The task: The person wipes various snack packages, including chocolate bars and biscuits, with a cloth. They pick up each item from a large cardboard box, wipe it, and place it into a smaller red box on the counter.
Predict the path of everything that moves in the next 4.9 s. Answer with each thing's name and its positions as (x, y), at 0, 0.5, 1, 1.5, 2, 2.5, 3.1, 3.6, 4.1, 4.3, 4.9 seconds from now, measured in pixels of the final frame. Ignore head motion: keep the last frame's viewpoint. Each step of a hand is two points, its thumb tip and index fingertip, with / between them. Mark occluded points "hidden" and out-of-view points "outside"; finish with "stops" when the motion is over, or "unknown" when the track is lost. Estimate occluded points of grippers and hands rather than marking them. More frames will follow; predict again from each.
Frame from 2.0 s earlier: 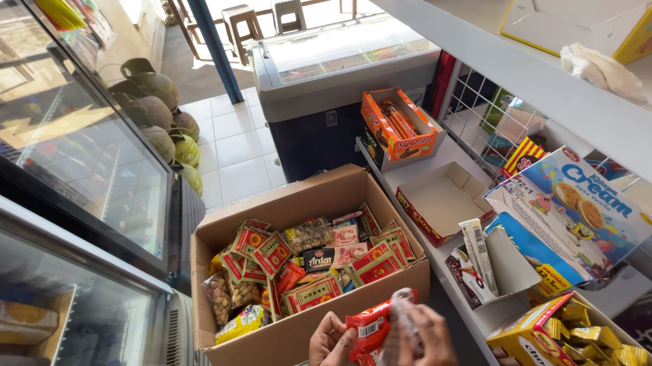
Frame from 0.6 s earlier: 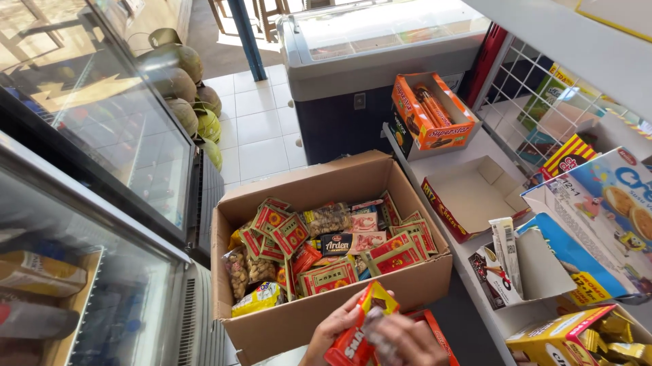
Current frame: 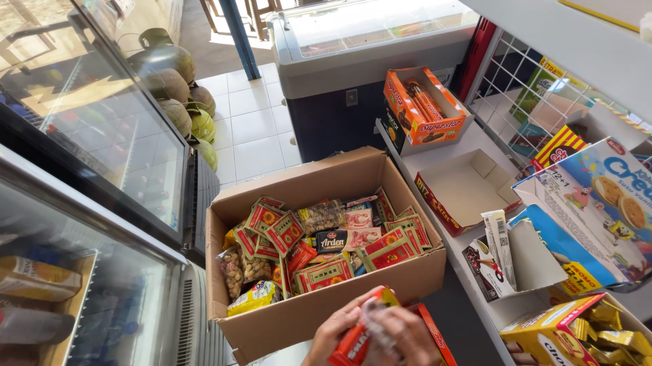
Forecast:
red and yellow Snaps packet: (362, 330) (364, 336) (359, 323) (354, 318) (362, 323) (366, 315) (375, 325) (353, 302) (367, 313) (388, 330) (375, 326)
checked cloth: (379, 330) (383, 319) (386, 326) (383, 326) (385, 336) (356, 354) (388, 330) (395, 333) (379, 341) (411, 330) (400, 334)
left hand: (355, 305)/(379, 289) (364, 314)/(380, 297) (357, 311)/(368, 280) (343, 299)/(352, 272) (347, 306)/(354, 276) (354, 303)/(355, 274) (371, 318)/(373, 289) (332, 293)/(330, 267) (358, 307)/(360, 280) (385, 328)/(396, 299) (378, 327)/(383, 298)
right hand: (375, 331)/(376, 312) (379, 325)/(377, 304) (386, 326)/(386, 303) (381, 324)/(380, 306) (382, 339)/(384, 325) (358, 359)/(350, 343) (384, 323)/(389, 306) (389, 325)/(395, 309) (371, 343)/(378, 325) (409, 313)/(418, 300) (397, 320)/(405, 305)

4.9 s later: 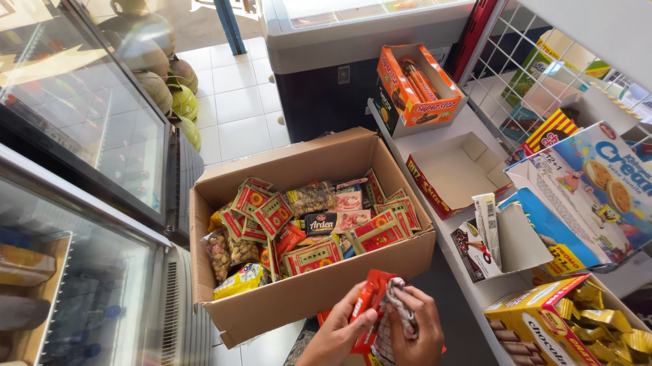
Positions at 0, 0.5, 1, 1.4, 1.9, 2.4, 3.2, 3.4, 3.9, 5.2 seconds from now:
red and yellow Snaps packet: (371, 310) (365, 305) (362, 312) (359, 296) (359, 323) (355, 334) (353, 338) (353, 343) (355, 343) (350, 335)
checked cloth: (395, 317) (398, 321) (380, 318) (353, 319) (411, 312) (418, 316) (420, 321) (422, 322) (424, 321) (440, 309)
left hand: (374, 310)/(378, 282) (355, 291)/(356, 265) (351, 293)/(374, 284) (343, 279)/(360, 267) (357, 297)/(357, 281) (347, 316)/(353, 293) (348, 341)/(359, 312) (347, 343)/(351, 317) (351, 350)/(357, 338) (302, 219)/(301, 223)
right hand: (393, 304)/(401, 289) (385, 312)/(387, 297) (374, 317)/(378, 299) (353, 333)/(353, 312) (404, 305)/(408, 287) (412, 306)/(417, 289) (414, 308)/(419, 289) (416, 308)/(421, 289) (418, 310)/(423, 292) (431, 322)/(437, 303)

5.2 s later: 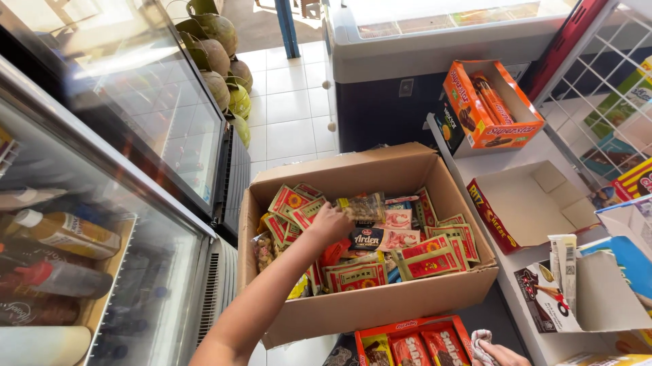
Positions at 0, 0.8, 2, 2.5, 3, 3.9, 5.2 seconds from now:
red and yellow Snaps packet: (334, 250) (431, 316) (433, 337) (425, 329) (392, 326) (413, 353) (404, 331)
checked cloth: (482, 347) (415, 332) (459, 354) (460, 357) (404, 353) (436, 333) (420, 337)
left hand: (345, 229)/(343, 233) (390, 307)/(399, 301) (407, 339)/(412, 327) (383, 320)/(386, 314) (373, 303)/(386, 282) outside/(404, 320) (399, 326)/(413, 286)
right hand: (471, 358)/(479, 339) (415, 332)/(421, 312) (454, 330)/(463, 318) (465, 329)/(471, 318) (394, 358)/(403, 336) (432, 322)/(441, 308) (418, 343)/(422, 324)

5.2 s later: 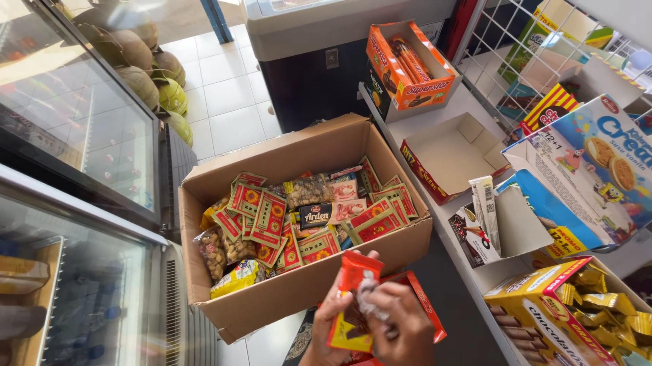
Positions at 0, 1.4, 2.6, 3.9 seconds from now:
red and yellow Snaps packet: (354, 302) (322, 294) (362, 289) (340, 287)
checked cloth: (374, 303) (334, 323) (375, 318) (371, 319)
left hand: (351, 298)/(363, 257) (313, 285)/(309, 256) (364, 301)/(370, 267) (327, 282)/(344, 259)
right hand: (374, 310)/(374, 290) (338, 336)/(332, 313) (367, 314)/(376, 298) (367, 307)/(374, 293)

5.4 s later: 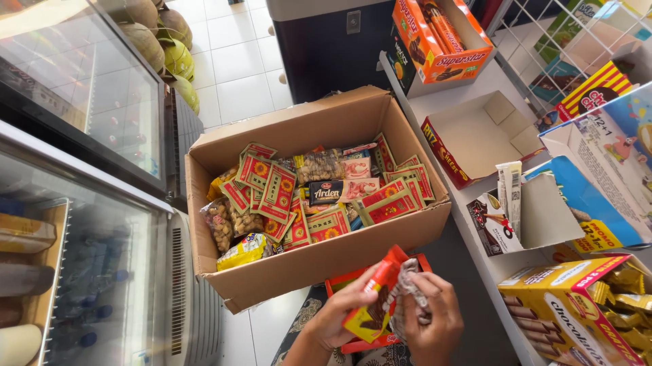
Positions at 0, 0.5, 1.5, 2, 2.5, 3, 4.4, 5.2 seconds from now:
red and yellow Snaps packet: (377, 294) (386, 296) (358, 305) (358, 308) (360, 311) (360, 302) stops
checked cloth: (406, 295) (414, 292) (447, 305) (445, 306) (446, 307) (421, 284) (405, 288) (376, 256)
pink and navy Arden biscuit packet: (343, 191) (343, 191) (343, 191) (343, 191) (343, 191) (343, 191) (343, 191) (344, 167)
left hand: (376, 297)/(396, 266) (392, 291)/(396, 258) (348, 278)/(359, 269) (348, 286)/(361, 271) (351, 315)/(361, 305) (337, 271)/(343, 260) (324, 193)/(329, 167) (315, 170)/(317, 171)
right hand: (409, 288)/(418, 274) (409, 282)/(417, 266) (447, 286)/(458, 273) (446, 285)/(457, 273) (445, 286)/(455, 274) (415, 278)/(437, 245) (409, 283)/(399, 266) (370, 260)/(374, 227)

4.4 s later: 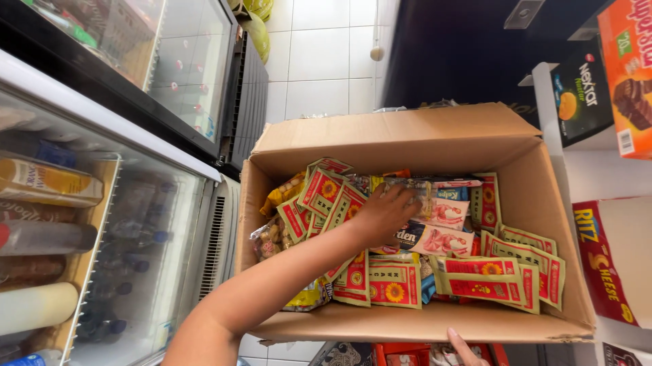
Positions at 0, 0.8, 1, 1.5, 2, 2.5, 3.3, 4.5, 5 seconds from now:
checked cloth: (448, 356) outside (469, 365) outside outside outside outside hidden hidden
pink and navy Arden biscuit packet: (426, 239) (442, 226) (443, 216) (495, 359) outside outside (354, 342) outside (346, 340)
left hand: (397, 236)/(416, 208) (399, 212)/(401, 213) (411, 222)/(407, 221) outside outside outside (333, 361)/(333, 316) outside/(359, 345) (331, 351)/(340, 315)
right hand: (454, 351)/(451, 329) (436, 365)/(458, 327) (455, 363)/(474, 330) outside/(512, 349) outside outside outside unknown

